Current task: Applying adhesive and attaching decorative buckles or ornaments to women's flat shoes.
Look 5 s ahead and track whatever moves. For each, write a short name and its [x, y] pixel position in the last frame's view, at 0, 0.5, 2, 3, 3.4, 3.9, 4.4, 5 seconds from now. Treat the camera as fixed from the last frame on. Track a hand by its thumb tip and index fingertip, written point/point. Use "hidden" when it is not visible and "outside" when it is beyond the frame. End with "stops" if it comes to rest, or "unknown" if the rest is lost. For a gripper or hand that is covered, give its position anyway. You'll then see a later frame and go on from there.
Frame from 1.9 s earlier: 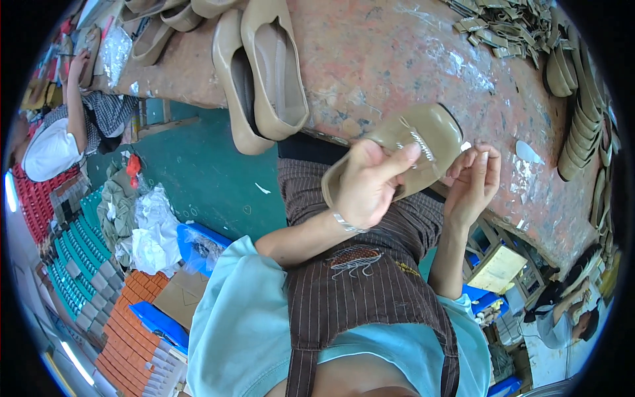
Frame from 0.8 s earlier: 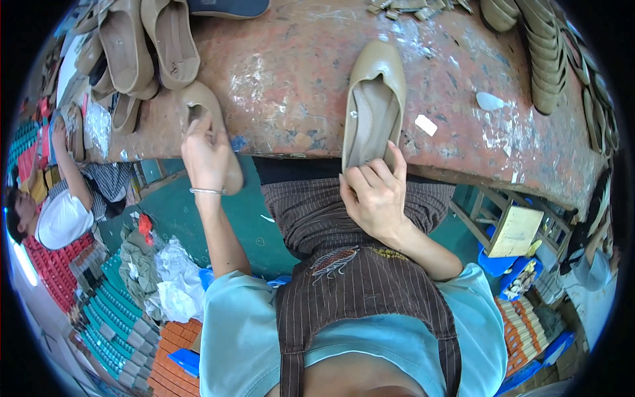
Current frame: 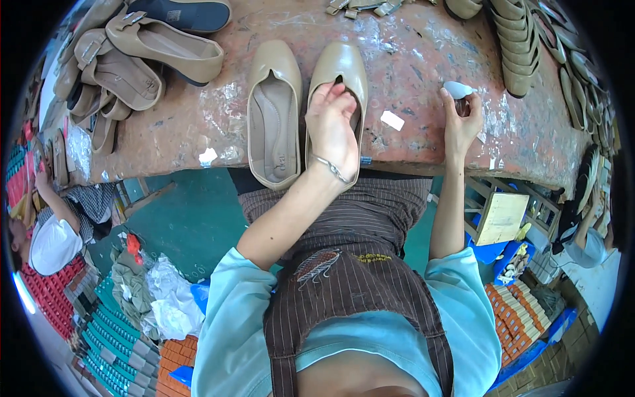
beige flat shoe: [338, 104] [339, 139] [325, 169] [331, 167] [336, 168] [327, 167] stops
small white glue bottle: [457, 90] [435, 117] [370, 144] [467, 96] stops
beige rhinestone buckle ornament: hidden hidden hidden hidden hidden [360, 132] [345, 131] [343, 132]
left hand: [349, 100]/[338, 80] [354, 125]/[342, 113] [355, 163]/[349, 147] [339, 164]/[329, 161] [342, 161]/[335, 148] [341, 158]/[337, 150] [339, 154]/[342, 144] [338, 133]/[344, 127]
right hand: [443, 94]/[459, 91] [423, 120]/[427, 110] [370, 150]/[374, 138] [472, 113]/[488, 107] [383, 11]/[401, 1] [382, 129]/[381, 125] [361, 135]/[367, 131] [362, 142]/[369, 137]

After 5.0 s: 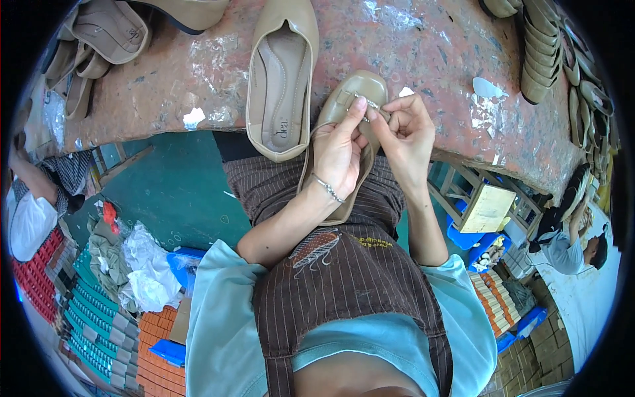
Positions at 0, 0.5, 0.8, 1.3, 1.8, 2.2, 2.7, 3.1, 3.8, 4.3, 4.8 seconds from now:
beige flat shoe: [282, 77] [282, 77] [321, 84] [325, 78] [327, 143] stops
small white glue bottle: [486, 88] [486, 88] [486, 88] [481, 87] [380, 118] [368, 112] [367, 110] [399, 100] [493, 98] stops
beige rhinestone buckle ornament: hidden hidden hidden hidden hidden hidden hidden hidden hidden [423, 4] [337, 102]
right hand: [378, 117]/[387, 113] [309, 107]/[332, 78] [341, 126]/[366, 85] [471, 87]/[481, 88] [376, 127]/[381, 109] [371, 122]/[376, 108] [367, 117]/[380, 110] [400, 109]/[404, 101] [490, 100]/[512, 87] [428, 15]/[426, 6] [351, 98]/[351, 97]

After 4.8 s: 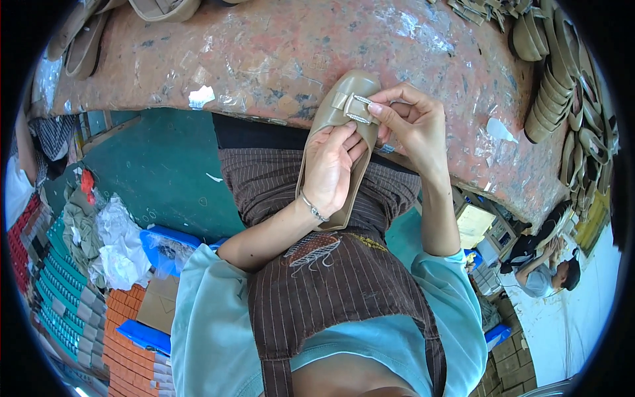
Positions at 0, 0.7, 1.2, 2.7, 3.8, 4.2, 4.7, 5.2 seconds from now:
beige rhinestone buckle ornament: [357, 107] [334, 101] hidden hidden hidden hidden hidden hidden
tall stack of beige shoes: [554, 84] [554, 84] [570, 92] [571, 124] [578, 116] [577, 120] [580, 121] [595, 136]
left hand: [348, 121]/[356, 113] [317, 107]/[330, 100] unknown
right hand: [372, 107]/[372, 105] [375, 118]/[384, 107] [549, 73]/[578, 69] [578, 133]/[584, 146] [555, 117]/[579, 148] [555, 118]/[578, 150] [556, 119]/[579, 150] [566, 130]/[588, 166]

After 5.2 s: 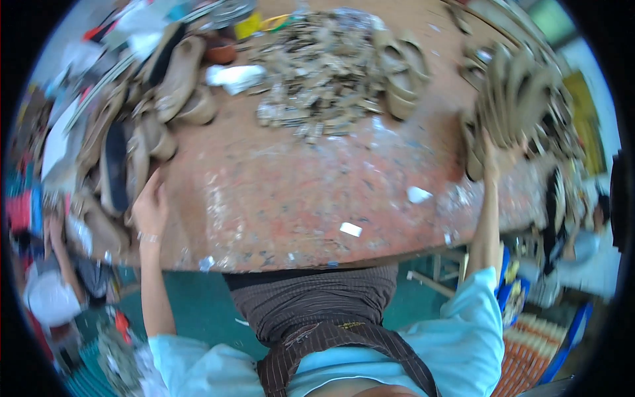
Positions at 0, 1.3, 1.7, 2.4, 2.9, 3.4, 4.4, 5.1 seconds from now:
tall stack of beige shoes: [511, 99] [389, 82] [184, 177] [183, 179] [187, 178] [188, 176] [183, 186] [182, 216]
short stack of beige shoes: [397, 84] [397, 84] [397, 84] [397, 84] [397, 84] [400, 86] [483, 142] [248, 226]
beige flat shoe: [415, 62] [415, 62] [415, 62] [415, 62] [423, 47] [418, 65] [502, 129] [292, 194]
beige flat shoe: [395, 67] [395, 67] [395, 67] [395, 67] [395, 67] [395, 72] [487, 135] [264, 208]
left hand: [160, 187]/[157, 171] [294, 188]/[260, 133] [181, 210]/[137, 210] [183, 216]/[140, 211] [181, 216]/[140, 209] [179, 213]/[141, 208] [217, 225]/[171, 211] [265, 231]/[214, 210]
right hand: [487, 129]/[523, 132] [366, 150]/[443, 97] [242, 231]/[227, 205] [365, 25]/[368, 18] [428, 43]/[429, 56] [401, 105]/[420, 85] [480, 159]/[493, 156] [293, 235]/[296, 228]

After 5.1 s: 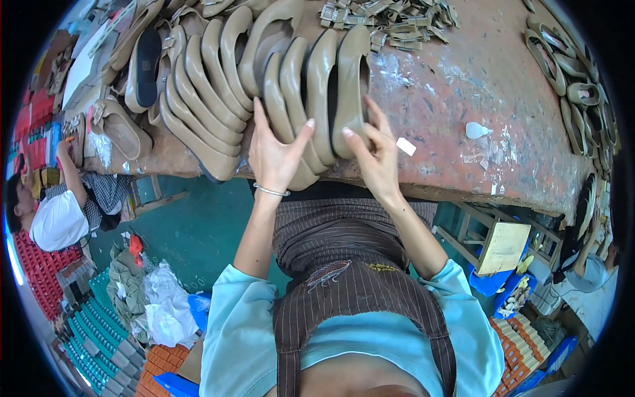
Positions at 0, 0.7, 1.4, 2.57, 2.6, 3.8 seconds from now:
small white glue bottle: [477, 130] [477, 130] [464, 148] [385, 158] [385, 158] [438, 134]
beige flat shoe: [351, 91] [375, 133] [359, 186] [354, 183] stops
beige flat shoe: [320, 97] [318, 117] stops
left hand: [313, 129]/[257, 101] [389, 159]/[373, 128] [368, 176]/[358, 171] [369, 179]/[367, 151] [369, 179]/[367, 152] [367, 178]/[364, 161]
right hand: [347, 135]/[350, 129] [478, 154]/[495, 154] [456, 149]/[459, 141] [390, 166]/[395, 157] [390, 166]/[395, 157] [438, 143]/[438, 132]

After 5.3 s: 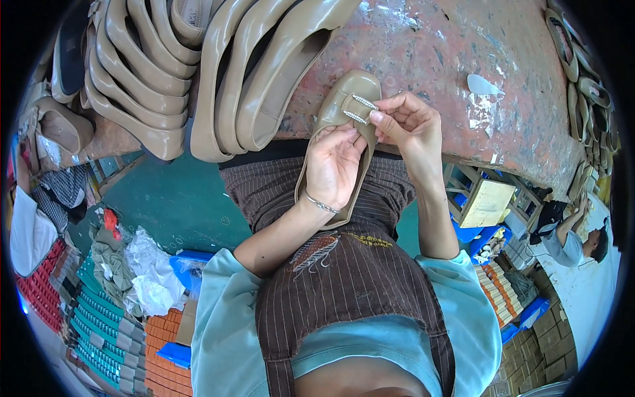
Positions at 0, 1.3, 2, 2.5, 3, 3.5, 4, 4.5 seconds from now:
small white glue bottle: [482, 85] [482, 85] [476, 84] [405, 123] [388, 123] [388, 122] [484, 87] [486, 88]
beige flat shoe: [339, 147] hidden [53, 64] stops
beige flat shoe: [288, 71] [338, 58] [352, 108] [338, 146] [339, 146] [339, 146] [341, 145] [338, 150]
right hand: [373, 114]/[376, 108] [304, 120]/[315, 117] [463, 86]/[475, 83] [400, 133]/[407, 117] [386, 131]/[392, 118] [387, 131]/[396, 118] [477, 90]/[479, 87] outside

